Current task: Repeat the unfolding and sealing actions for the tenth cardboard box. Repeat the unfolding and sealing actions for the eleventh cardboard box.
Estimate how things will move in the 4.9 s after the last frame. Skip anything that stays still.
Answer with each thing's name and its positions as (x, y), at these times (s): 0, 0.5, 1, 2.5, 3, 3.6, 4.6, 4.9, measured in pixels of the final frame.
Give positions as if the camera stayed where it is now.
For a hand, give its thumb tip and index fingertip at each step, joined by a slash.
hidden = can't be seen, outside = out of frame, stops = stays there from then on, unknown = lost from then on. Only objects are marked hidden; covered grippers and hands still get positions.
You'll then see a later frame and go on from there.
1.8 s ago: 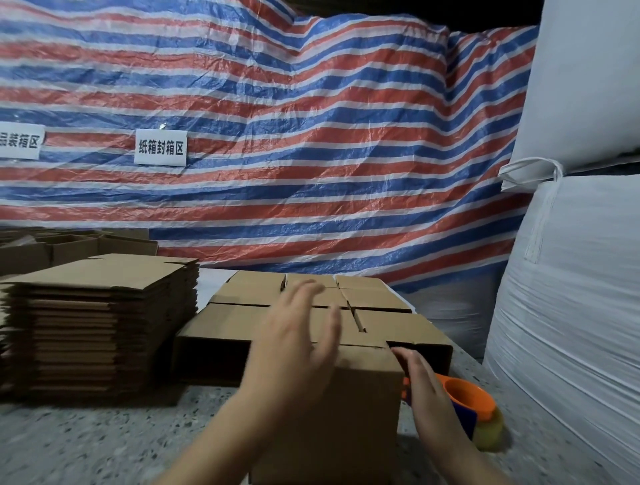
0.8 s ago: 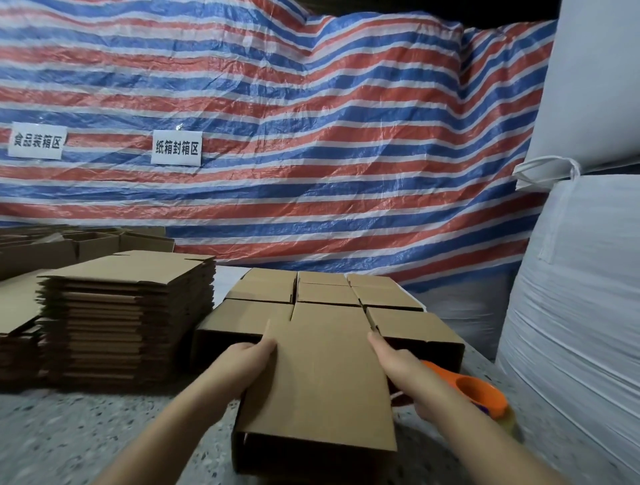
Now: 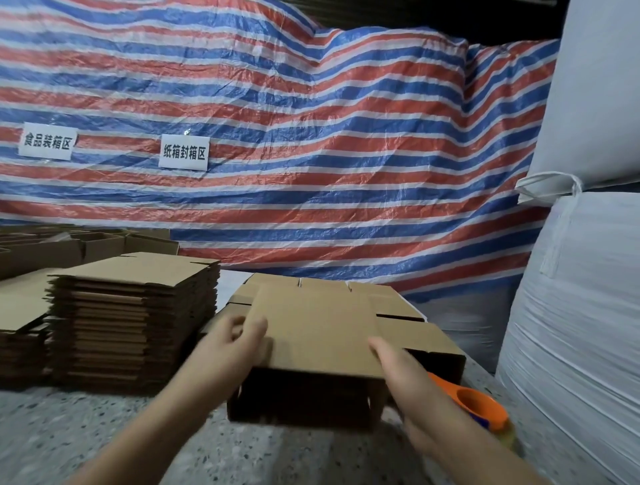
brown cardboard box: (312, 352) (301, 224) (286, 238) (281, 267) stops
brown cardboard box: (138, 268) (138, 268) (138, 268) (138, 268) (138, 268) (142, 272) (298, 229) (337, 261)
left hand: (262, 313)/(259, 319) (275, 205)/(270, 209) (268, 226)/(264, 228) (260, 177)/(253, 200) (222, 184)/(190, 218) (198, 289)/(184, 281) (269, 141)/(261, 167) (296, 168)/(299, 192)
right hand: (362, 338)/(351, 342) (337, 221)/(325, 225) (310, 240)/(307, 241) (310, 204)/(310, 215) (315, 186)/(317, 212) (326, 191)/(321, 221) (390, 152)/(387, 172) (421, 178)/(394, 197)

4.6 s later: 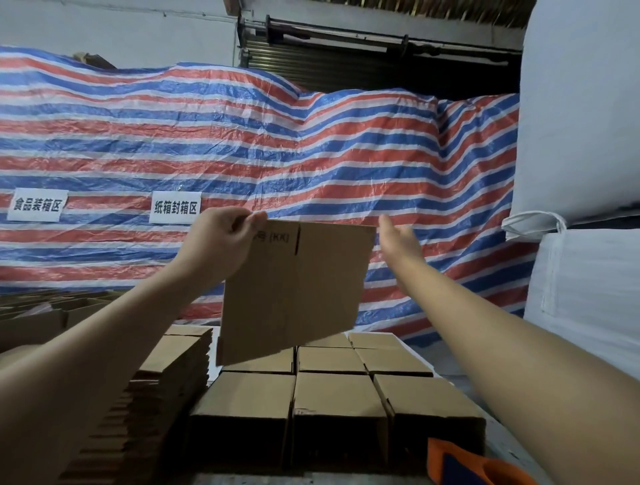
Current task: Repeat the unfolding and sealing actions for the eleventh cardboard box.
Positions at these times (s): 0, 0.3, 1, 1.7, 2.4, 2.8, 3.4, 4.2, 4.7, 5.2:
brown cardboard box: (295, 288) (338, 321) (354, 450) (367, 456) (365, 482) (361, 484) (363, 484) outside outside outside
left hand: (263, 210)/(256, 235) (292, 237)/(296, 258) (292, 358)/(296, 376) (307, 364)/(322, 375) (298, 384)/(330, 412) (298, 392)/(326, 418) (316, 417)/(322, 427) (312, 408)/(324, 419) (280, 383)/(323, 416) (317, 412)/(320, 424)
right hand: (383, 210)/(381, 227) (417, 234)/(391, 252) (420, 371)/(406, 383) (433, 365)/(407, 392) (430, 395)/(410, 434) (425, 399)/(399, 421) (415, 422)/(401, 439) (417, 407)/(407, 445) (411, 411)/(409, 447) (411, 410)/(398, 437)

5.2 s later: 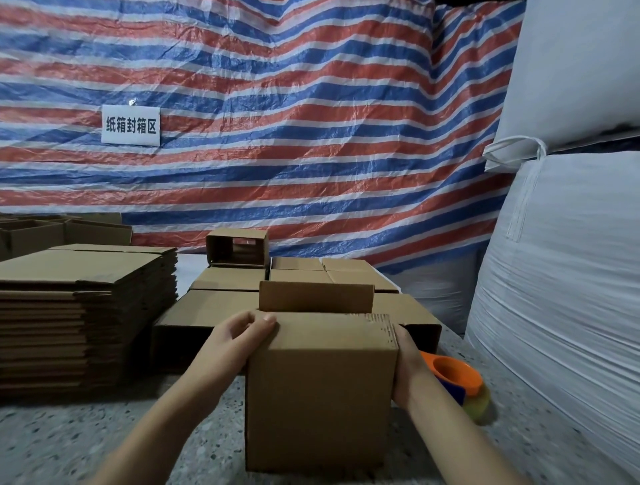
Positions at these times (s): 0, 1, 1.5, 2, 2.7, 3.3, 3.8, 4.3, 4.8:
brown cardboard box: (320, 382) (320, 391) (321, 394) (320, 395) (321, 390) stops
orange and blue tape dispenser: (457, 381) (457, 381) (457, 381) (432, 378) (391, 276) (360, 284) (391, 291) (368, 294) (359, 296)
left hand: (275, 314)/(281, 326) (263, 318)/(281, 319) (363, 337)/(357, 314) (359, 338)/(356, 313) (312, 287)/(331, 305) (283, 273)/(299, 282) (268, 284)/(272, 291) (256, 307)/(256, 322) (243, 319)/(249, 331)
right hand: (372, 316)/(356, 337) (371, 314)/(362, 326) (367, 314)/(360, 323) (399, 373)/(433, 385) (378, 225)/(377, 256) (335, 245)/(345, 272) (356, 258)/(375, 278) (320, 270)/(347, 279) (311, 273)/(342, 284)

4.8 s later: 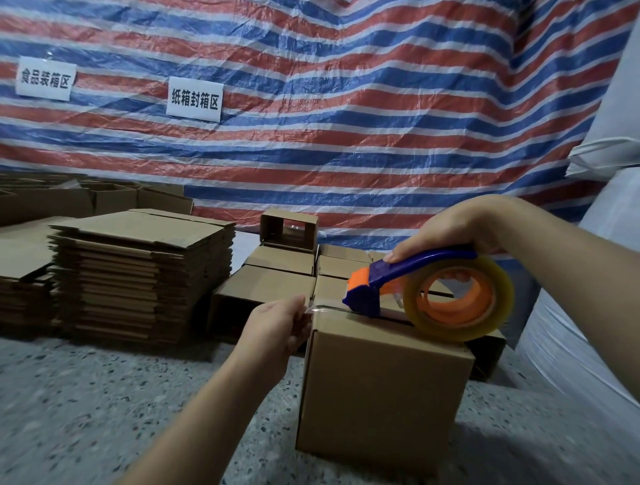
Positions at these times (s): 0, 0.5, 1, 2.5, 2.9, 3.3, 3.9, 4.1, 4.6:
brown cardboard box: (384, 388) (385, 387) (386, 391) (379, 384) (376, 382) (371, 379) (373, 383) stops
orange and blue tape dispenser: (440, 292) (440, 292) (439, 293) (553, 337) (546, 357) (593, 353) (493, 402) (491, 402) (534, 411)
left hand: (303, 299)/(308, 312) (309, 299)/(320, 332) (369, 317)/(350, 284) (432, 365)/(395, 318) (489, 383)/(454, 303) (478, 376)/(457, 326) (481, 373)/(469, 325) (482, 374)/(470, 326) (464, 381)/(468, 295)
right hand: (385, 261)/(411, 278) (382, 264)/(406, 276) (380, 263)/(401, 274) (513, 305)/(517, 326) (501, 319)/(515, 344) (544, 315)/(560, 343) (467, 395)/(500, 407) (477, 359)/(497, 385) (482, 364)/(441, 354)

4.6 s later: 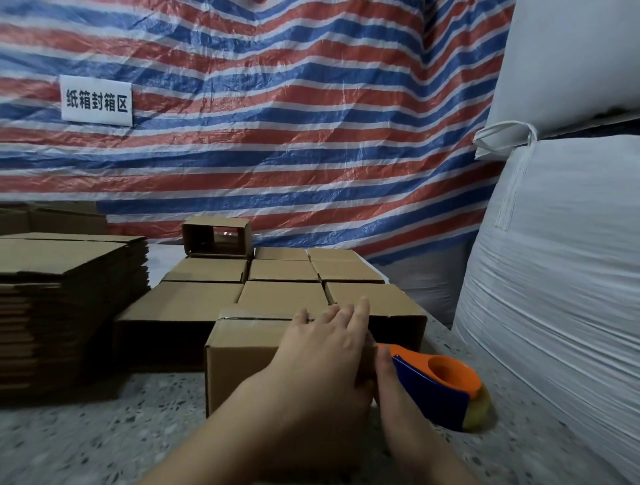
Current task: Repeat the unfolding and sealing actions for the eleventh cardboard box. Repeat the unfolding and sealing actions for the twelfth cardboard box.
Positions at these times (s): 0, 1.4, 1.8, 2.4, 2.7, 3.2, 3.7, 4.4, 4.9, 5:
brown cardboard box: (288, 390) (232, 289) (212, 226) (211, 250) (210, 252) (202, 249) stops
brown cardboard box: (58, 252) (58, 252) (58, 252) (58, 252) (58, 252) (58, 252) outside (190, 180) (259, 301) (265, 309)
left hand: (375, 369)/(373, 281) (137, 252)/(146, 227) (164, 196)/(170, 204) (177, 233)/(182, 244) (175, 211)/(165, 206) (106, 236)/(88, 229) (99, 269)/(79, 275) (154, 58)/(171, 109) (196, 186)/(205, 217) (195, 198)/(204, 229)
right hand: (386, 349)/(353, 345) (328, 263)/(308, 258) (249, 199)/(244, 219) (243, 225)/(243, 240) (253, 220)/(258, 234) (282, 233)/(276, 252) (277, 242)/(274, 265) (338, 135)/(321, 157) (369, 219)/(355, 245) (370, 219)/(350, 244)

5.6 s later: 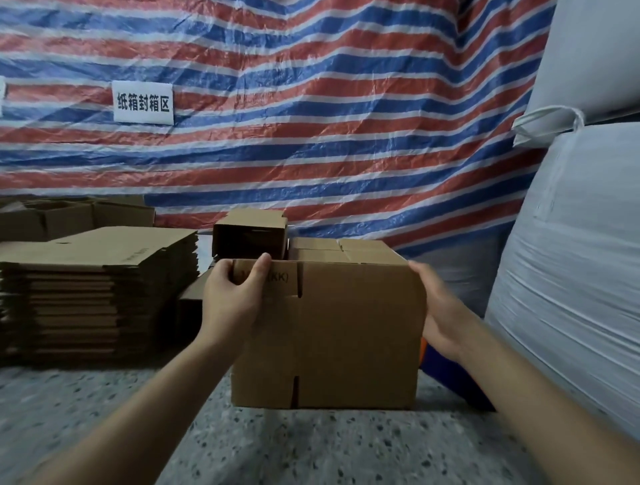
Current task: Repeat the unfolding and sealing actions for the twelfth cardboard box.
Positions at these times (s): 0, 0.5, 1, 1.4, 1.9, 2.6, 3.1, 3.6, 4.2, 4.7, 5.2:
brown cardboard box: (326, 334) (325, 334) (342, 312) (333, 343) (339, 344) (341, 348) (341, 346) (338, 350) (340, 353) (340, 360) (340, 359)
left hand: (267, 252)/(260, 267) (275, 252)/(245, 264) (269, 232)/(289, 243) (275, 256)/(302, 286) (269, 257)/(305, 282) (293, 292)/(304, 287) (277, 264)/(312, 301) (285, 273)/(304, 289) (284, 282)/(274, 242) (289, 288)/(290, 295) (376, 322)/(360, 300)
right hand: (408, 258)/(376, 272) (422, 256)/(379, 265) (436, 235)/(379, 253) (407, 283)/(379, 289) (412, 282)/(373, 300) (421, 280)/(377, 291) (394, 282)/(376, 297) (412, 269)/(373, 282) (381, 295)/(382, 261) (386, 291)/(381, 296) (393, 284)/(377, 289)

